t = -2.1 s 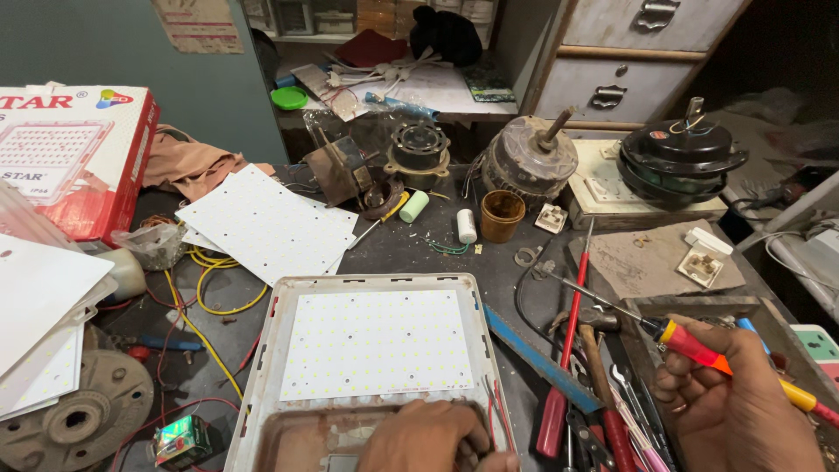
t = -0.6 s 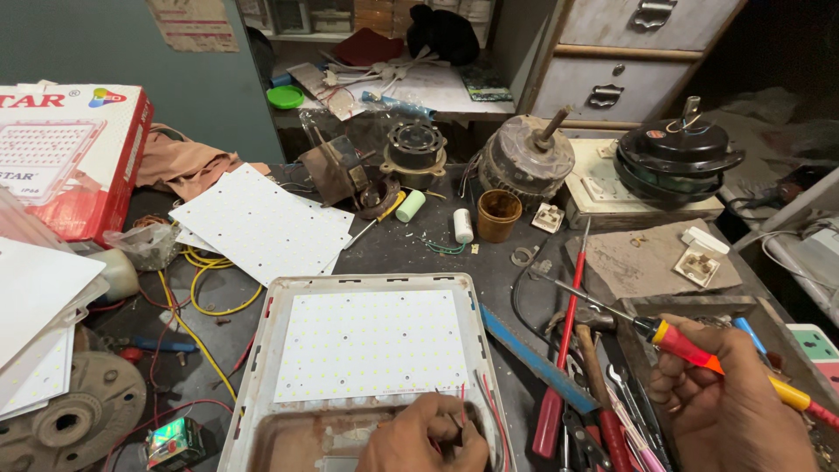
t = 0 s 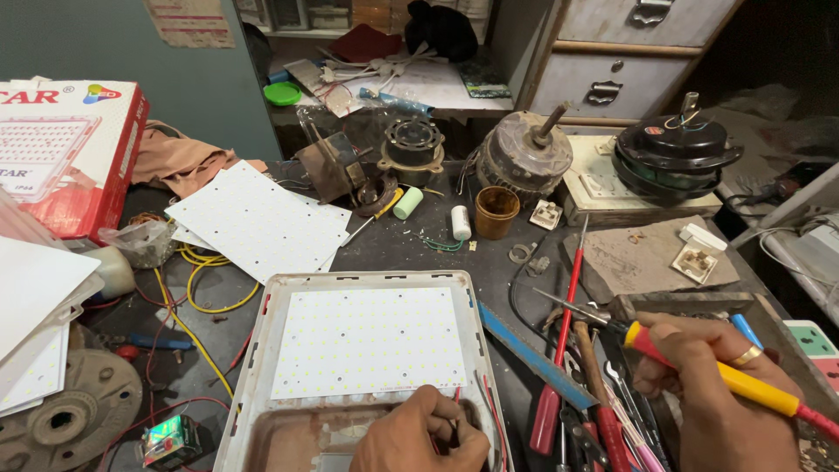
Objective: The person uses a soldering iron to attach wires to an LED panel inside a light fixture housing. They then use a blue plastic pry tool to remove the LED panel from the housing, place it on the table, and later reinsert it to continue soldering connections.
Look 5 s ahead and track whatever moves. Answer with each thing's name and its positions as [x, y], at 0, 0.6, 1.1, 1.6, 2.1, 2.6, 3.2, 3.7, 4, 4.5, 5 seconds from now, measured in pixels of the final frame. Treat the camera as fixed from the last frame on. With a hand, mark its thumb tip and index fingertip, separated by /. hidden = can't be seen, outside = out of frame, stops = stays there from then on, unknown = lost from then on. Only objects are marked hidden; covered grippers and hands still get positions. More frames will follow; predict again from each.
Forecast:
yellow and red soldering iron: [682, 361] [673, 363] [672, 365] [647, 379] [644, 382] [629, 395] [623, 401] [616, 400] stops
left hand: [464, 437]/[450, 422] [467, 425]/[455, 409] [469, 407]/[453, 421] [467, 420]/[451, 425] [464, 414]/[449, 416] stops
right hand: [669, 336]/[649, 332] [653, 343]/[640, 332] [652, 345]/[637, 333] [621, 364]/[611, 354] [617, 367]/[609, 358] [595, 381]/[590, 380] [590, 390]/[581, 386] [580, 387]/[574, 386] [577, 389]/[573, 386] [577, 388]/[574, 388] [581, 396]/[573, 388]

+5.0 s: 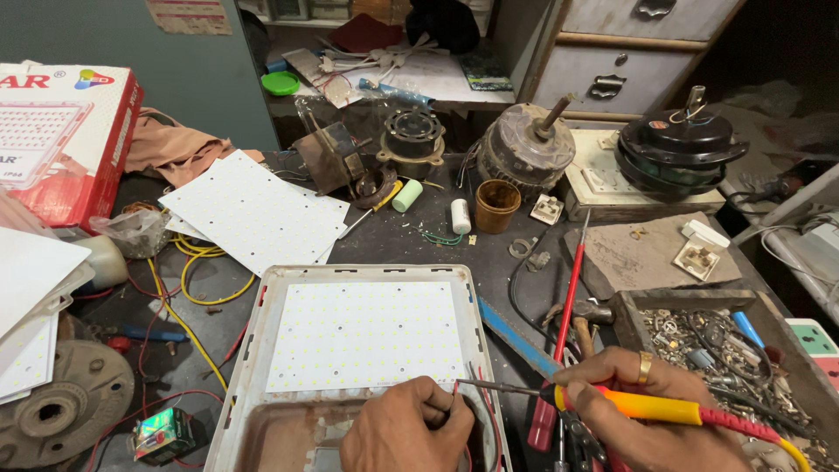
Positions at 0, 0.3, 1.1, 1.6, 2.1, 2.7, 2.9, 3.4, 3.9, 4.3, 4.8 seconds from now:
yellow and red soldering iron: [615, 403] [615, 406] [636, 396] [622, 401] [619, 401] [619, 402] [620, 402] [621, 402] [621, 404] [619, 405] [627, 394]
right hand: [580, 392]/[572, 384] [579, 395]/[573, 392] [604, 384]/[595, 378] [587, 389]/[582, 383] [585, 392]/[579, 383] [583, 393]/[577, 384] [583, 392]/[578, 385] [585, 392]/[580, 384] [583, 394]/[574, 385] [581, 396]/[575, 393] [601, 382]/[593, 376]

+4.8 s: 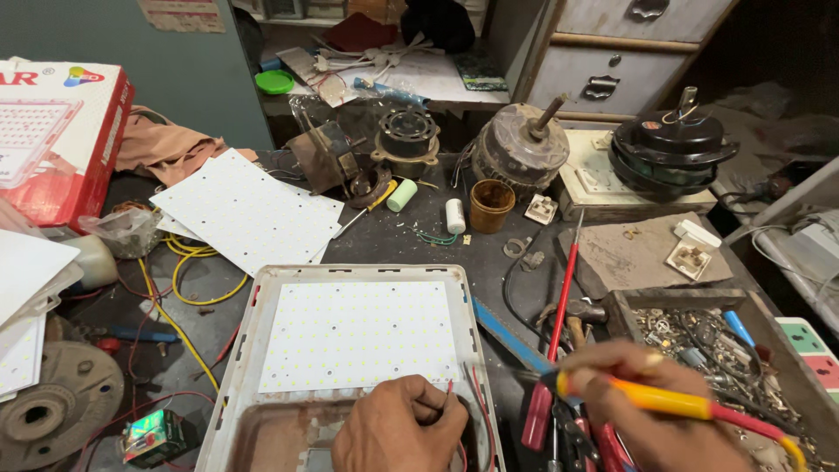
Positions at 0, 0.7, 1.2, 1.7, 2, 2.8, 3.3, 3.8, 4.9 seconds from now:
yellow and red soldering iron: [620, 392] [652, 372] [650, 374] [630, 388] [615, 395] [595, 402] [593, 401] [593, 402] [591, 409]
left hand: [459, 406]/[446, 412] [459, 408]/[440, 409] [444, 409]/[428, 403] [447, 410]/[431, 400] [446, 412]/[430, 403] [446, 413]/[432, 407] [447, 412]/[433, 405] [443, 416]/[434, 408] [442, 416]/[434, 413]
right hand: [595, 380]/[586, 374] [622, 355]/[612, 344] [622, 360]/[610, 346] [598, 377]/[590, 366] [581, 384]/[572, 373] [554, 389]/[550, 383] [554, 387]/[549, 382] [554, 387]/[550, 383] [551, 401]/[548, 394]

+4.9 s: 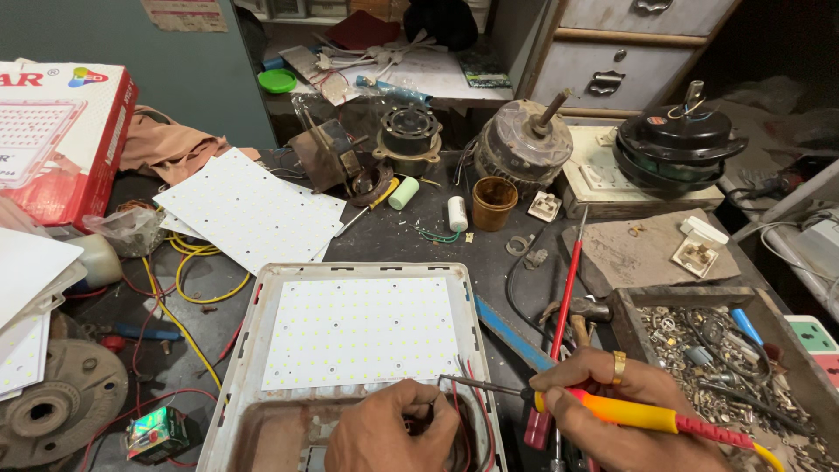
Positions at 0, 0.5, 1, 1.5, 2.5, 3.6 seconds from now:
yellow and red soldering iron: [594, 406] [594, 408] [593, 407] [594, 397] [659, 367] [643, 372]
left hand: [444, 413]/[436, 410] [445, 412]/[437, 406] [444, 410]/[436, 404] [445, 411]/[434, 405] [468, 420]/[448, 413] [461, 426]/[448, 420]
right hand: [553, 399]/[551, 392] [554, 403]/[550, 397] [552, 402]/[551, 396] [559, 389]/[553, 381] [617, 347]/[613, 335] [615, 356]/[603, 343]

